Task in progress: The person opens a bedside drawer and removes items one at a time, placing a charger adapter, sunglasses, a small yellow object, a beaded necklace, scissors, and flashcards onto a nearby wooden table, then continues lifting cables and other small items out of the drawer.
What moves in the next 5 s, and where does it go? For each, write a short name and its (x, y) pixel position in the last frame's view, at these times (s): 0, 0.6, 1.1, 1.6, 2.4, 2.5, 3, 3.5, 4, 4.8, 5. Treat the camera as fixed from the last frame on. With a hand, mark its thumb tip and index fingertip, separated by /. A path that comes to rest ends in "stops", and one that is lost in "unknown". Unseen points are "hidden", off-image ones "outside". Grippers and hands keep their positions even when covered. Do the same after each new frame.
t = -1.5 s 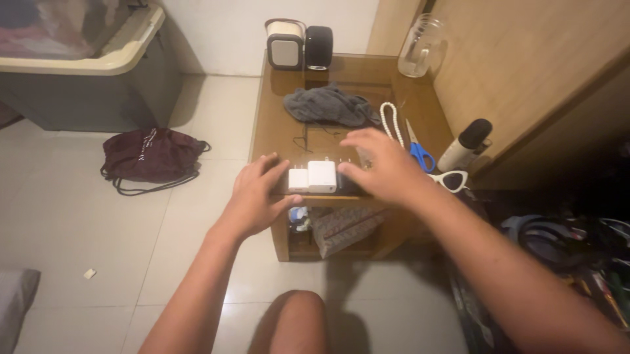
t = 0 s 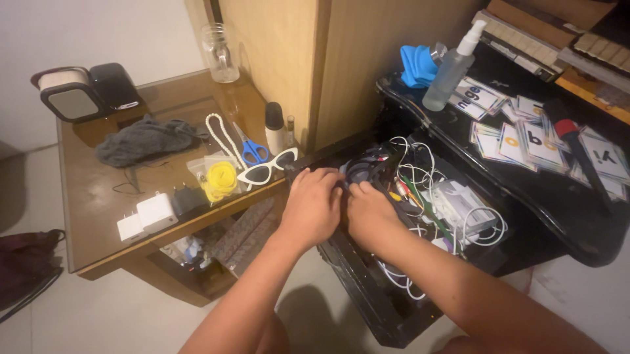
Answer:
white charger adapter: hidden (340, 193) (339, 167) (331, 168) (92, 232) (94, 238) (101, 239) (91, 240) (102, 234) (108, 233) (108, 233)
left hand: (338, 191)/(340, 179) (329, 180)/(336, 167) (347, 173)/(337, 150) (346, 175)/(324, 148) (103, 246)/(99, 214) (99, 250)/(104, 223) (107, 252)/(119, 224) (106, 252)/(95, 225) (105, 246)/(102, 217) (105, 252)/(86, 207) (58, 226)/(51, 196)
right hand: (354, 219)/(356, 210) (343, 206)/(343, 177) (345, 190)/(350, 155) (344, 193)/(345, 154) (209, 210)/(206, 188) (204, 208)/(202, 188) (216, 206)/(214, 187) (221, 205)/(217, 187) (221, 205)/(218, 187) (227, 198)/(224, 180) (230, 172)/(231, 155)

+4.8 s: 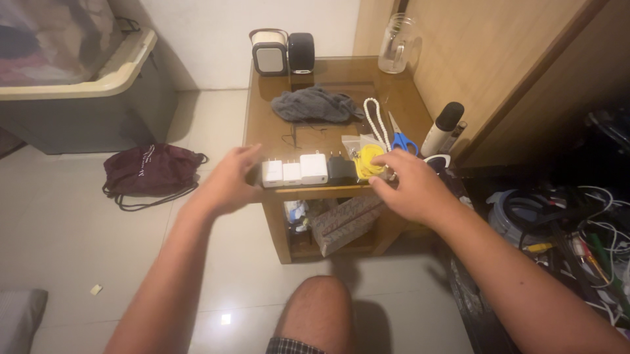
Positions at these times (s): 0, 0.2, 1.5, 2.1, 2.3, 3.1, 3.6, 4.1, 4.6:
small white charger adapter: hidden hidden hidden hidden hidden hidden (508, 198) (367, 156) (261, 144)
bundle of black cables: (541, 214) (541, 214) (572, 237) (572, 235) (571, 233) (551, 219) (546, 220) (540, 220) (540, 220)
left hand: (261, 187)/(260, 146) (242, 154)/(243, 129) (515, 251)/(516, 249) (507, 253)/(501, 244) (498, 248)/(497, 237) (495, 218)/(489, 217) (506, 198)/(502, 194) (380, 160)/(354, 142) (270, 150)/(249, 154)
right hand: (374, 181)/(375, 164) (390, 158)/(394, 143) (574, 259)/(565, 252) (569, 253)/(561, 247) (569, 251)/(563, 244) (520, 263)/(524, 255) (490, 214)/(492, 192) (368, 172)/(361, 147) (336, 167)/(341, 138)

